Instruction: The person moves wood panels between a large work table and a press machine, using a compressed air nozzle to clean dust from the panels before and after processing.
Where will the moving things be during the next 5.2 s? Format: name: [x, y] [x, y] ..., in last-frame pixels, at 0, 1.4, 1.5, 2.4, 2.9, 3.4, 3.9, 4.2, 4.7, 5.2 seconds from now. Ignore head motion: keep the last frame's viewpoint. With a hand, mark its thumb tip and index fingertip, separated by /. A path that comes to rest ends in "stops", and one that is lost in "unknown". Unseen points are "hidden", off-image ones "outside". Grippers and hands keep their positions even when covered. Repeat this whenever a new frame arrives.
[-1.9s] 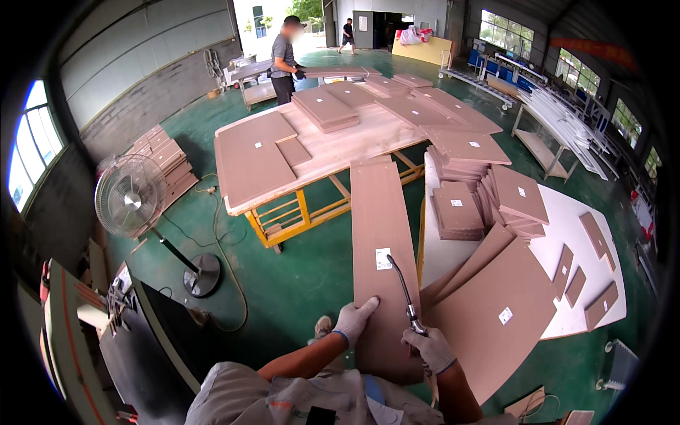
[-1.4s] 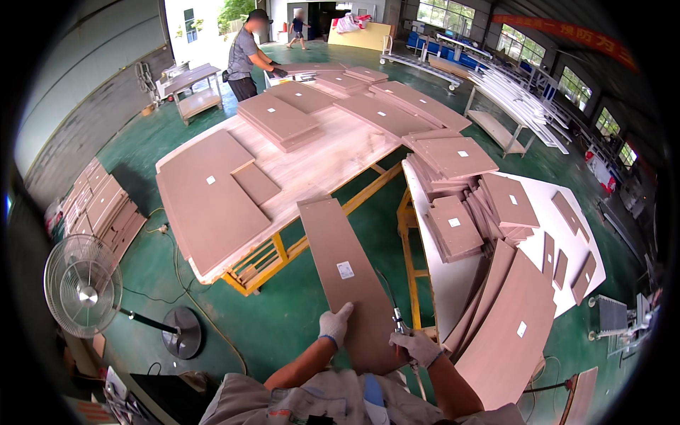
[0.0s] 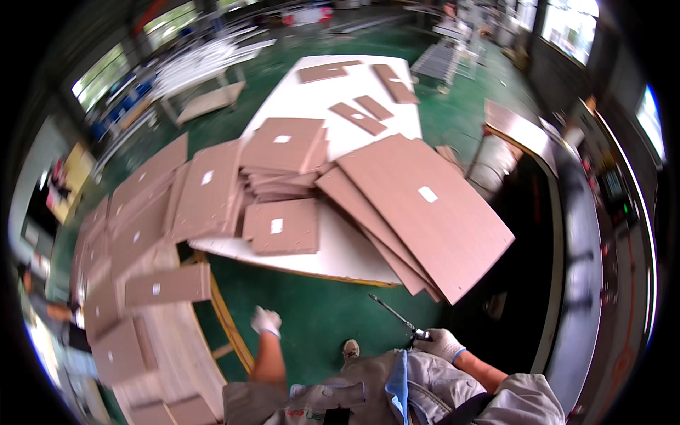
compressed air nozzle gun: [410, 326] [551, 212] [544, 203] [481, 123] [432, 105] [429, 97] [478, 105] [512, 130] [535, 174] [536, 173]
long brown panel with large label: [394, 83] [394, 83] [394, 83] [394, 83] [394, 79] [405, 78] [465, 88] [515, 113] [556, 164] [562, 175]
left hand: [261, 308]/[266, 306] [515, 199]/[510, 199] [512, 192]/[507, 192] [425, 128]/[411, 117] [401, 114]/[396, 104] [413, 102]/[410, 108] [449, 96]/[456, 104] [500, 116]/[505, 129] [535, 166]/[531, 172] [544, 157]/[543, 155]
right hand: [416, 344]/[421, 343] [550, 220]/[552, 228] [544, 211]/[546, 218] [483, 126]/[486, 134] [434, 106]/[438, 112] [429, 99]/[431, 104] [474, 104]/[477, 112] [503, 126]/[502, 133] [529, 168]/[525, 169] [531, 170]/[529, 173]

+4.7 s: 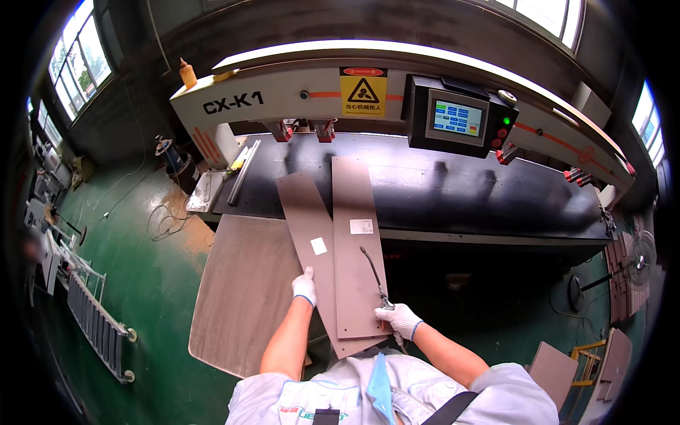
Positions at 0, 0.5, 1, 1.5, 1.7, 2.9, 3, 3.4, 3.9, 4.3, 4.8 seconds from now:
compressed air nozzle gun: [382, 296] [342, 273] [333, 234] [322, 225] [323, 222] [343, 185] [348, 229] [406, 278] [391, 272] [378, 324] [379, 365]
long brown panel with large label: [357, 242] [334, 209] [325, 202] [312, 198] [315, 197] [311, 201] stops
long brown panel with small label: [312, 244] [290, 220] [290, 205] [277, 195] [277, 194] [275, 200] stops
left hand: [309, 265]/[314, 270] [277, 234]/[267, 231] [299, 297]/[283, 272] [283, 271]/[269, 251] [281, 268]/[269, 249] [289, 285]/[282, 266] [289, 286]/[281, 266] [287, 286]/[272, 263] [335, 296]/[312, 292] [366, 355]/[373, 356] unknown
right hand: [375, 312]/[380, 320] [347, 290]/[353, 294] [339, 249]/[357, 227] [328, 241]/[342, 217] [327, 238]/[341, 215] [340, 194]/[351, 202] [346, 237]/[361, 244] [416, 281]/[428, 280] [402, 279]/[412, 275] [396, 324]/[394, 312] [403, 355]/[397, 345]

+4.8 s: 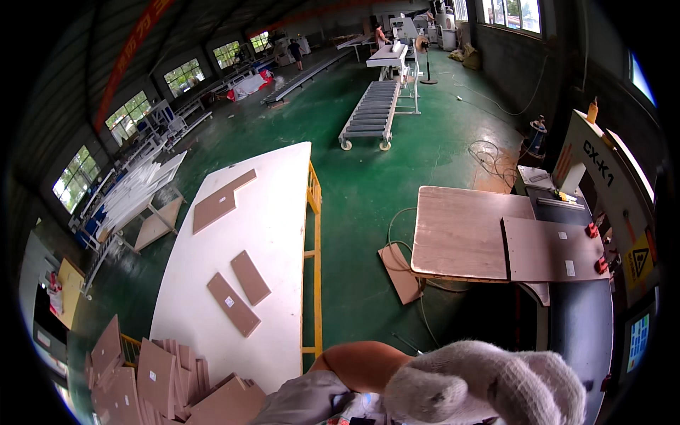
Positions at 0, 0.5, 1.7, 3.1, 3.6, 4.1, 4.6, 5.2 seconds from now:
compressed air nozzle gun: [416, 352] [459, 321] hidden [501, 379] [528, 377] [524, 369] [531, 308] [518, 327]
long brown panel with large label: [559, 267] [559, 267] [559, 267] [559, 267] [559, 267] [559, 267] [559, 267] [547, 296]
long brown panel with small label: [552, 236] [552, 236] [552, 236] [552, 236] [552, 236] [552, 236] [552, 236] [530, 269]
left hand: [448, 403]/outside outside/[575, 409] [408, 365]/[406, 370] [512, 260]/[511, 243] [520, 250]/[515, 226] [513, 249]/[516, 226] [515, 233]/[512, 224] [481, 306]/[481, 281]
right hand: [424, 372]/[433, 369] [457, 335]/[459, 341] [547, 306]/[540, 316] [493, 377]/[484, 390] [517, 374]/[507, 381] [514, 369]/[506, 379] [523, 315]/[519, 324] [510, 337]/[527, 337]

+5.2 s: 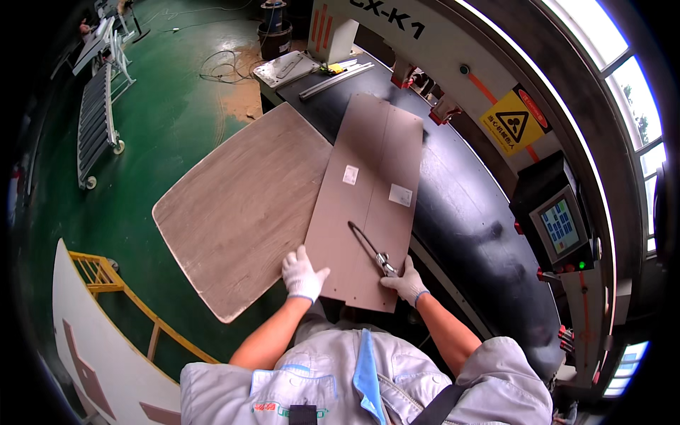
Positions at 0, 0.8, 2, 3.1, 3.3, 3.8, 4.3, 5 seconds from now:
compressed air nozzle gun: [381, 259] [403, 207] [359, 241] [347, 197] [345, 196] [439, 140] [432, 141] [400, 269]
long brown panel with large label: [392, 205] [327, 167] [345, 156] [347, 129] stops
long brown panel with small label: [348, 192] [315, 217] [381, 189] [378, 160] stops
left hand: [323, 272]/[300, 249] [373, 258]/[375, 259] [307, 264]/[304, 221] [289, 213]/[292, 179] [289, 212]/[291, 178] [290, 208]/[289, 171] [290, 208]/[289, 170] [291, 205]/[275, 160]
right hand: [383, 281]/[400, 257] [396, 230]/[400, 235] [356, 257]/[387, 241] [340, 218]/[372, 208] [340, 216]/[371, 207] [424, 145]/[418, 156] [422, 153]/[417, 165] [406, 284]/[411, 291]

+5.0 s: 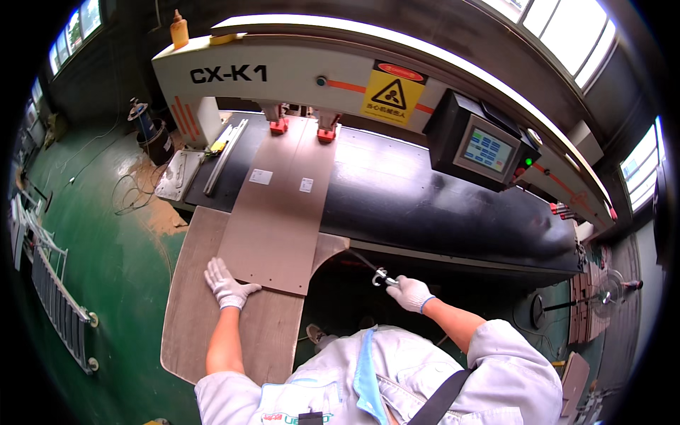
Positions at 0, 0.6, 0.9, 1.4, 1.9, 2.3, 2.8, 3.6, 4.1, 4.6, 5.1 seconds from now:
compressed air nozzle gun: [381, 275] [382, 292] [367, 246] [295, 232] [298, 230] [299, 230] [299, 230] [300, 230] [303, 227] [369, 249] [376, 277]
left hand: [261, 286]/[223, 259] [295, 296]/[250, 285] [299, 295]/[253, 285] [303, 296]/[258, 287] unknown
right hand: [395, 284]/[403, 284] [393, 302]/[399, 297] [366, 260]/[375, 272] [298, 251]/[329, 222] [299, 250]/[329, 223] [299, 251]/[330, 225] [299, 251]/[330, 226] [300, 251]/[329, 226] [303, 247]/[327, 230] [360, 258]/[364, 268] [371, 288]/[377, 291]

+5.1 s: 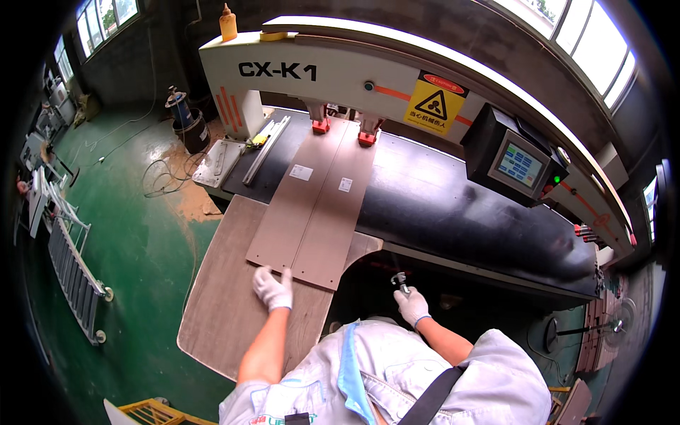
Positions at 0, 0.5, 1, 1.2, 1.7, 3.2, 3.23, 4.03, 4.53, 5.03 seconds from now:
compressed air nozzle gun: [401, 280] [411, 301] [374, 267] [366, 248] [369, 287] outside outside [549, 387] [555, 406] outside
long brown panel with large label: [295, 188] [295, 188] [295, 188] [312, 200] [309, 225] outside outside [542, 349] [561, 374] outside
long brown panel with small label: [337, 199] [337, 199] [337, 199] [361, 207] [351, 232] hidden hidden hidden hidden hidden
right hand: [395, 291]/[399, 294] [411, 312]/[417, 314] [376, 280]/[378, 289] [363, 259]/[364, 271] [378, 303]/[382, 305] outside outside [553, 382]/[550, 376] [558, 402]/[556, 398] outside

